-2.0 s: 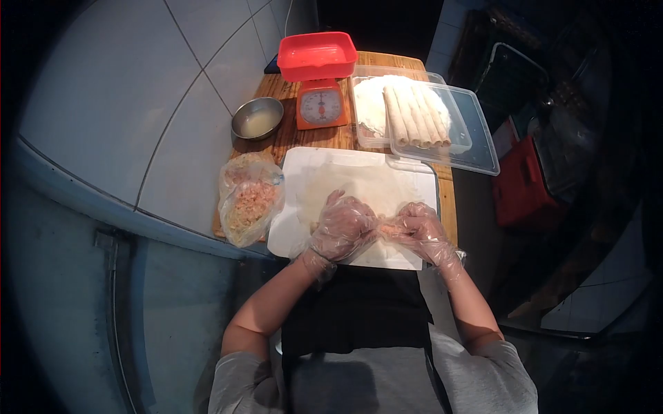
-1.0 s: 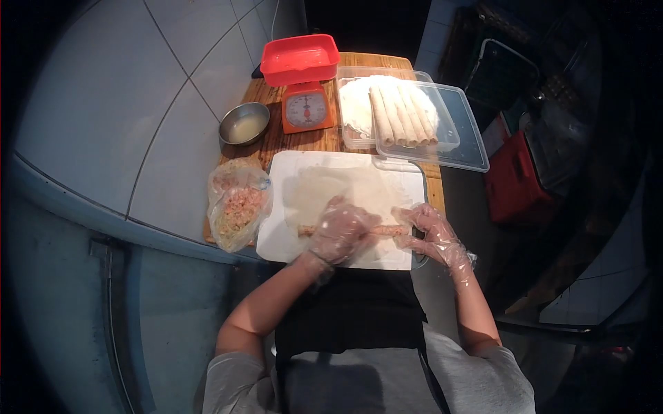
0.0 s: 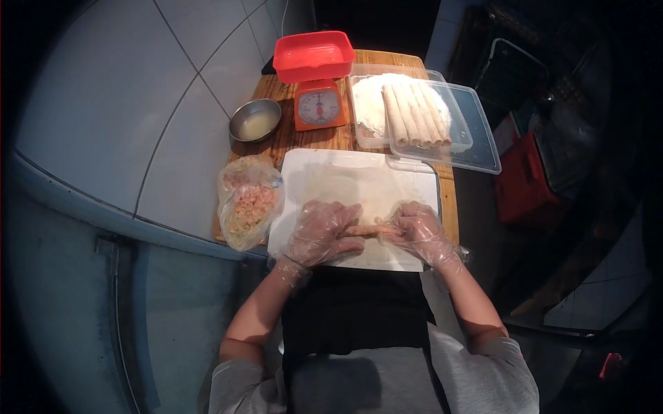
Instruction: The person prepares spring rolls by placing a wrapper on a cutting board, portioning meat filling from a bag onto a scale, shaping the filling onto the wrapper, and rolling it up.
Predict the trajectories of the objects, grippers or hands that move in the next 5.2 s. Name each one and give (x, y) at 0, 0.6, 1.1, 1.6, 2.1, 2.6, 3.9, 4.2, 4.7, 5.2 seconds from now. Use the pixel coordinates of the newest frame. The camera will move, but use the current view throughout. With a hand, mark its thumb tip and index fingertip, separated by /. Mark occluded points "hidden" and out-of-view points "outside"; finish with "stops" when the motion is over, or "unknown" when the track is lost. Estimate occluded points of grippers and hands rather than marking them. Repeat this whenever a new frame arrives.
log of pink meat filling: (364, 230) (380, 229) (373, 233) (373, 232) (369, 231) (361, 231) (363, 232) (363, 233) hidden hidden
left hand: (359, 245)/(358, 212) (380, 241)/(378, 230) (392, 241)/(394, 226) (404, 240)/(411, 215) (339, 241)/(345, 211) (314, 242)/(317, 212) (353, 267)/(360, 248) (354, 256)/(365, 240) (365, 255)/(377, 229) (343, 225)/(355, 189)
right hand: (386, 239)/(397, 230) (394, 242)/(394, 226) (400, 240)/(406, 226) (420, 240)/(421, 223) (421, 242)/(420, 215) (421, 240)/(420, 214) (372, 263)/(374, 255) (372, 260)/(368, 247) (372, 195)/(371, 190) (376, 223)/(381, 214)

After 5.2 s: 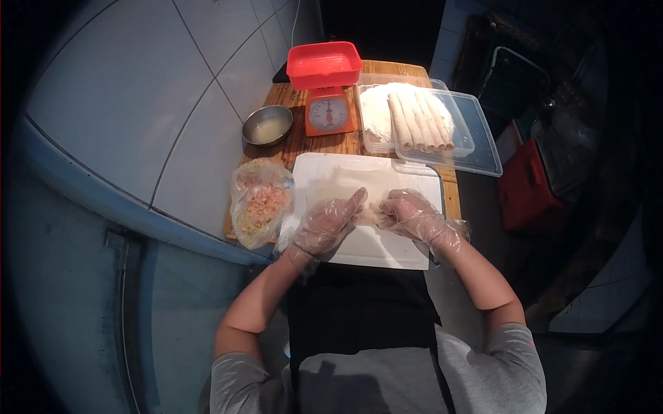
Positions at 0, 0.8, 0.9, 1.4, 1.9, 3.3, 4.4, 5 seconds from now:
left hand: (351, 224)/(363, 189) (384, 233)/(384, 216) (373, 233)/(374, 215) (339, 234)/(337, 220) (383, 233)/(383, 221) (366, 188)/(355, 162) (398, 171)/(393, 162) (354, 175)/(341, 164)
right hand: (383, 222)/(387, 214) (391, 232)/(393, 222) (390, 232)/(392, 221) (355, 235)/(360, 221) (398, 233)/(401, 224) (373, 241)/(376, 224) (375, 239)/(377, 223) (406, 187)/(413, 167)

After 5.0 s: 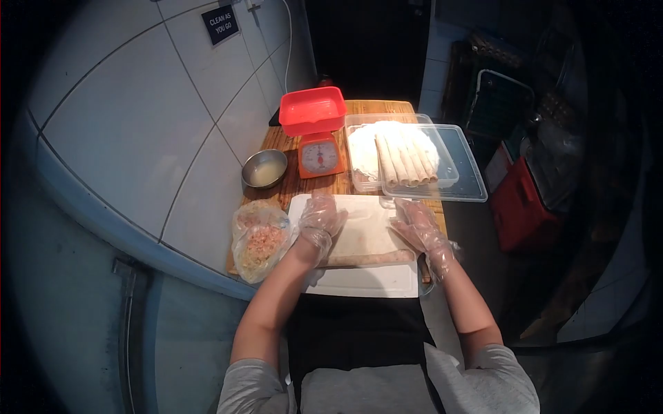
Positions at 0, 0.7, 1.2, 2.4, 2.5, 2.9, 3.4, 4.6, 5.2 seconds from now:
thin pale spring roll wrapper: (365, 234) (361, 236) (356, 235) (354, 232) (356, 230) (362, 231) (354, 231) stops
left hand: (345, 213)/(333, 203) (349, 218)/(347, 189) (351, 210)/(345, 188) (347, 256)/(347, 242) (342, 259)/(343, 247) (349, 260)/(350, 244) (372, 263)/(376, 241) (318, 257)/(318, 241) (309, 251)/(309, 248)
right hand: (393, 221)/(399, 202) (389, 220)/(392, 204) (371, 235)/(371, 227) (362, 257)/(360, 242) (353, 260)/(348, 247) (404, 254)/(396, 239) (389, 247)/(389, 242) (394, 249)/(385, 231) (321, 258)/(320, 249)

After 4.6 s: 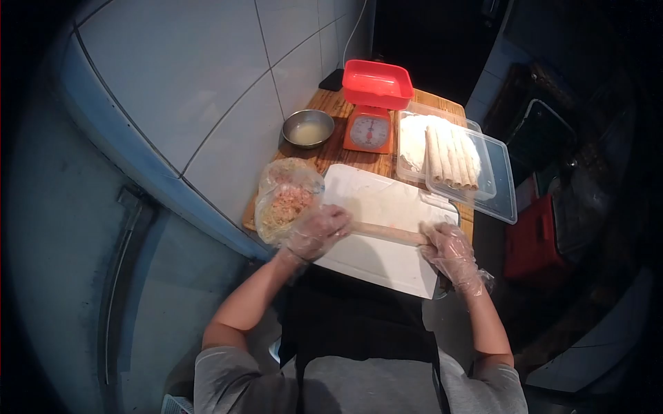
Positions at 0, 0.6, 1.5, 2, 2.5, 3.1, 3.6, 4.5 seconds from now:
thin pale spring roll wrapper: (385, 215) (385, 217) (383, 214) (371, 216) (382, 213) (385, 217) (376, 217) (378, 207)
left hand: (346, 233)/(351, 217) (338, 224)/(339, 221) (341, 221)/(328, 196) (340, 221)/(328, 196) (341, 220)/(329, 197) (358, 252)/(354, 221) (346, 216)/(354, 210) (342, 209)/(350, 191)
right hand: (425, 246)/(421, 225) (349, 235)/(350, 225) (353, 226)/(350, 218) (304, 145)/(301, 142) (372, 217)/(360, 204) (373, 219)/(360, 210) (365, 210)/(360, 191) (381, 216)/(381, 214)

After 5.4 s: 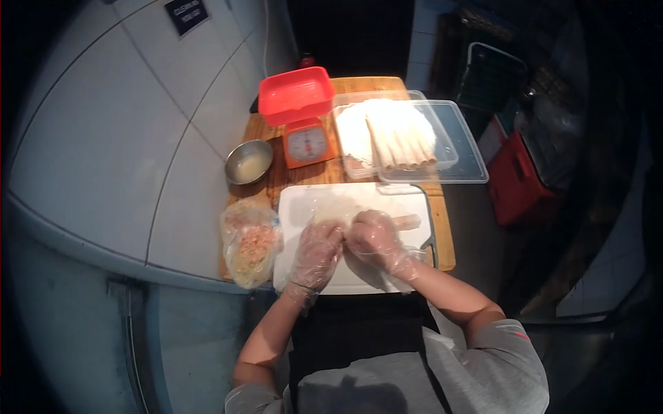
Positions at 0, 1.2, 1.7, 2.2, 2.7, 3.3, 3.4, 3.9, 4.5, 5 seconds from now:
thin pale spring roll wrapper: (358, 215) (358, 231) (355, 233) (355, 236) (354, 235) (355, 235) (355, 235) (360, 240) stops
left hand: (340, 247)/(344, 227) (350, 216)/(350, 201) (366, 213)/(363, 196) (366, 218)/(363, 213) (360, 217)/(346, 210) (346, 199)/(344, 181) (339, 191)/(338, 175) (357, 278)/(357, 245) (350, 254)/(355, 235) (376, 283)/(371, 249)
right hand: (351, 236)/(358, 237) (359, 262)/(357, 249) (360, 260)/(356, 245) (359, 262)/(356, 244) (358, 262)/(355, 244) (358, 256)/(356, 237) (355, 243)/(354, 225) (370, 276)/(365, 245) (359, 251)/(354, 241) (381, 269)/(374, 243)

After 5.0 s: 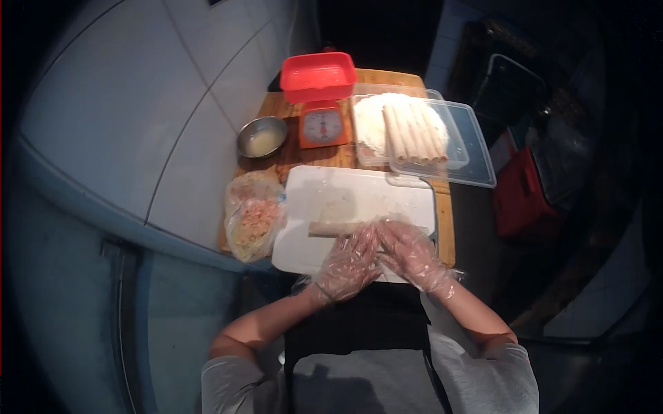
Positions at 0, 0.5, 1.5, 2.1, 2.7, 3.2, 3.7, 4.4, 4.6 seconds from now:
thin pale spring roll wrapper: (367, 221) (359, 224) (349, 220) (340, 221) (352, 222) (364, 217) (365, 212) (364, 205) (366, 203)
left hand: (376, 271)/(375, 236) (340, 234)/(350, 214) (316, 229)/(319, 214) (314, 226)/(316, 218) (314, 226)/(316, 219) (357, 250)/(357, 214) (351, 223)/(359, 205) (353, 220)/(357, 196) (360, 214)/(364, 191)
right hand: (383, 257)/(379, 229) (373, 233)/(366, 217) (382, 208)/(381, 180) (285, 144)/(270, 130) (369, 226)/(357, 203) (370, 239)/(364, 218) (373, 215)/(368, 204) (368, 213)/(367, 207) (370, 207)/(368, 202)

